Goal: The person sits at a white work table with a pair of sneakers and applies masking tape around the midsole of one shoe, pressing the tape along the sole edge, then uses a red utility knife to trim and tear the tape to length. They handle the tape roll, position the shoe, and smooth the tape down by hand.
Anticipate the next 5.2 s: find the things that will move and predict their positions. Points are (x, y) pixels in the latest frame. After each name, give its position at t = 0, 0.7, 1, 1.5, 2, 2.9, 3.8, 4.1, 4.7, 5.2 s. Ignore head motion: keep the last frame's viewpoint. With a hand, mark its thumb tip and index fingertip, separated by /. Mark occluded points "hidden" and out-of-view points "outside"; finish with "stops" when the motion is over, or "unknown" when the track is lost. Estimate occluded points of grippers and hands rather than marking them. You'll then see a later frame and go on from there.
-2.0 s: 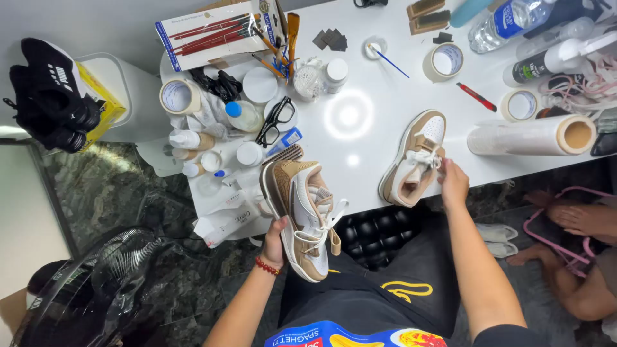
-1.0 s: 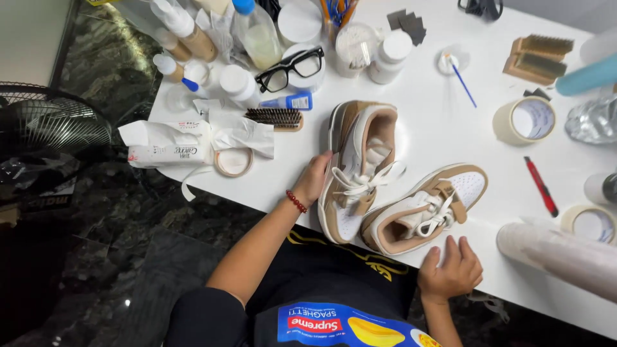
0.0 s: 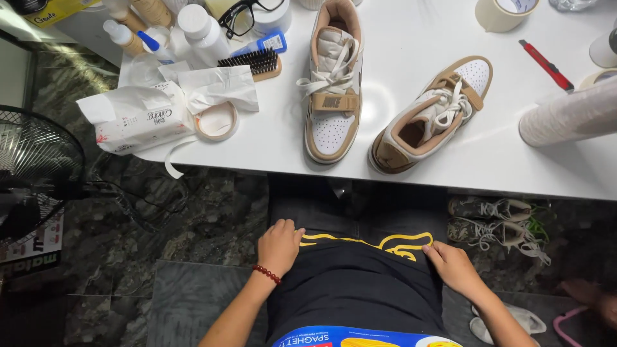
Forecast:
tan and white sneaker: (432, 116) (432, 116) (432, 116) (441, 118) (410, 155) (399, 177) (399, 181) (403, 176) (473, 176) (462, 142)
left hand: (302, 230)/(291, 233) (271, 265)/(291, 277) (305, 264)/(324, 273) (332, 209)/(328, 190) (396, 183)/(341, 124) (344, 189)/(322, 147) (363, 199)/(311, 149) (364, 199)/(317, 149) (421, 245)/(405, 178) (360, 107)/(344, 70)
right hand: (424, 247)/(432, 259) (408, 243)/(415, 240) (414, 173)/(429, 147) (413, 170)/(419, 146) (577, 130)/(580, 108) (537, 178)/(486, 152) (509, 169)/(464, 153) (509, 158)/(465, 147) (585, 108)/(524, 80) (553, 97)/(494, 80)

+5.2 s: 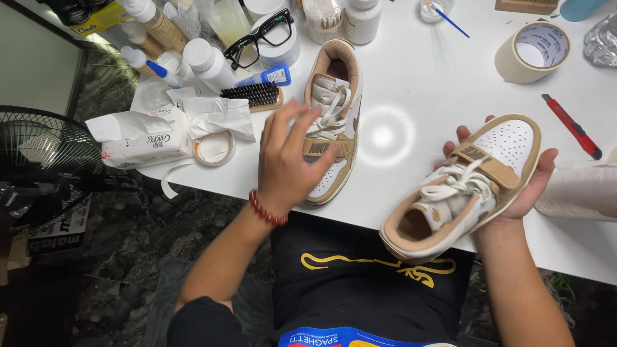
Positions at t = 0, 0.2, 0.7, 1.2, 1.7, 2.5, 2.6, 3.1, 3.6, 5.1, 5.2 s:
tan and white sneaker: (333, 114) (334, 131) (316, 112) (312, 137) (294, 91) (295, 119) stops
tan and white sneaker: (461, 189) (455, 193) (457, 205) (452, 206) (455, 202) (406, 183) (406, 177) (408, 180) (427, 181) stops
narrow masking tape roll: (613, 156) (613, 156) (613, 156) (613, 156) (613, 156) (613, 156) (613, 156) (613, 156) (613, 156) (386, 261) (387, 267)
left hand: (337, 151)/(320, 115) (363, 105)/(358, 65) (327, 91)/(337, 59) (366, 137)/(371, 124) (335, 100)/(354, 76) (215, 208)/(199, 202) (199, 207)/(181, 199) (211, 170)/(210, 163) (240, 197)/(235, 191) (372, 248)/(380, 232) (370, 249)/(376, 232)
right hand: (560, 157)/(492, 131) (553, 152)/(485, 127) (546, 154)/(476, 125) (544, 156)/(472, 126) (553, 152)/(484, 124) (429, 109)/(389, 106) (423, 105)/(396, 98) (424, 111)/(419, 101) outside (413, 316)/(422, 280) (410, 317)/(425, 272)

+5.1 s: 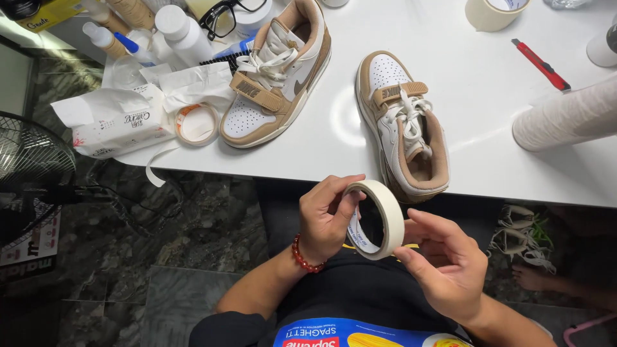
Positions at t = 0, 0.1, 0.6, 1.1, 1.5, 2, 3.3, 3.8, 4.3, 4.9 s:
narrow masking tape roll: (372, 220) (373, 224) (365, 220) (355, 231) (340, 239) (325, 243) (318, 253) (315, 255) (310, 255) (315, 259)
left hand: (359, 193)/(365, 178) (357, 194)/(362, 178) (345, 188)/(351, 174) (347, 215)/(347, 205) (345, 241)/(335, 232) (326, 240)/(315, 236) (318, 248)/(309, 257) (316, 262)/(325, 269) (311, 256)/(305, 262) (319, 259)/(314, 268)
right hand: (401, 251)/(407, 218) (399, 250)/(409, 206) (384, 247)/(390, 220) (376, 240)/(388, 224) (365, 241)/(374, 232) (349, 244)/(354, 235) (338, 248)/(340, 237) (339, 244)/(340, 232) (336, 246)/(344, 238) (337, 250)/(343, 241)

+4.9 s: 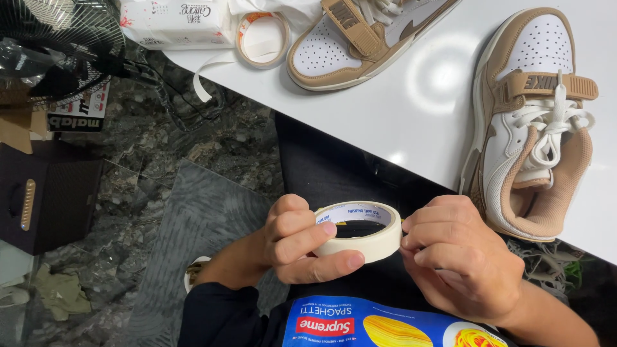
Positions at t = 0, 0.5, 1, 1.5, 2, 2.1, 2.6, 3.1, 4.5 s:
narrow masking tape roll: (355, 232) (352, 229) (357, 230) (351, 216) (366, 206) (370, 204) (370, 203) (364, 194) (356, 240)
left hand: (366, 242)/(366, 260) (362, 243)/(369, 264) (359, 236)/(360, 245) (337, 212)/(340, 213) (344, 178)/(349, 161) (348, 176)/(354, 160) (356, 178)/(365, 163) (342, 187)/(357, 151) (362, 219)/(393, 221)
right hand: (395, 245)/(418, 249) (395, 243)/(428, 238) (403, 250)/(434, 244) (405, 265)/(446, 234) (409, 227)/(412, 217) (420, 222)/(419, 214) (430, 197)/(436, 166) (446, 188)/(457, 164) (445, 187)/(448, 162)

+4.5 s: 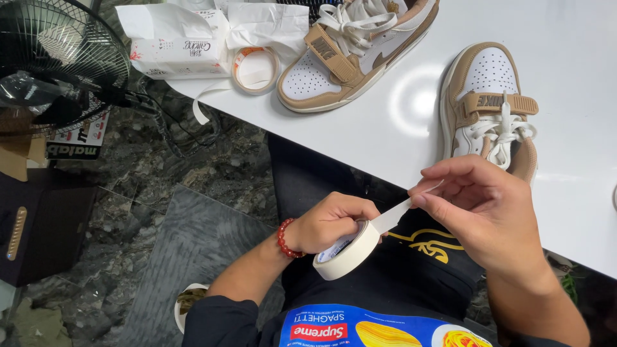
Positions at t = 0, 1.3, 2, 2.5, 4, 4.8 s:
narrow masking tape roll: (347, 250) (352, 258) (351, 239) (353, 236) (319, 233) (285, 242)
small torn piece of masking tape: hidden hidden (493, 190) (563, 170) (366, 86) (275, 69)
left hand: (353, 230)/(382, 232) (387, 232)/(386, 235) (369, 205)/(375, 211) (367, 206)/(373, 214) (325, 203)/(331, 212) (285, 215)/(297, 219)
right hand: (426, 197)/(428, 174) (398, 228)/(397, 229) (517, 201)/(492, 178) (561, 189)/(576, 157) (377, 101)/(371, 74) (264, 58)/(260, 62)

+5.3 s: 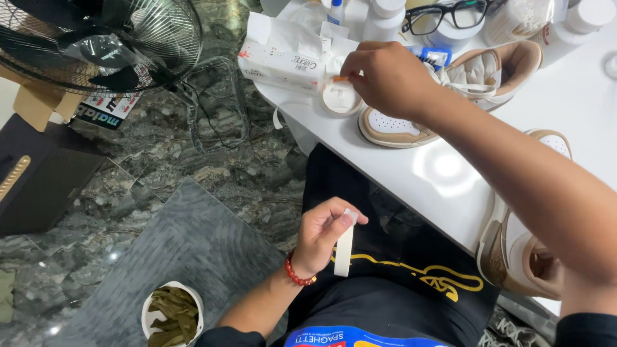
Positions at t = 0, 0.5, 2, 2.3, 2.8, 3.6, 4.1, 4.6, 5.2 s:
tan and white sneaker: (525, 217) (525, 217) (525, 217) (525, 217) (496, 227) (436, 236) (442, 232) (442, 238) (440, 252)
narrow masking tape roll: (344, 246) (467, 281) outside outside (589, 310) (510, 302) (509, 295) (506, 295) (516, 312)
left hand: (351, 217)/(357, 223) (479, 260)/(478, 253) (571, 301)/(572, 246) (533, 127)/(515, 105) (525, 150)/(518, 129) (463, 235)/(481, 202) (477, 259)/(468, 217) (467, 241)/(456, 234) (461, 256)/(449, 253)
right hand: (351, 81)/(348, 78) (477, 300)/(506, 260) (581, 329)/(581, 329) outside/(612, 208) (588, 255)/(552, 227) (479, 245)/(474, 259) (468, 251)/(472, 258) (473, 256)/(479, 261) (474, 277)/(472, 279)

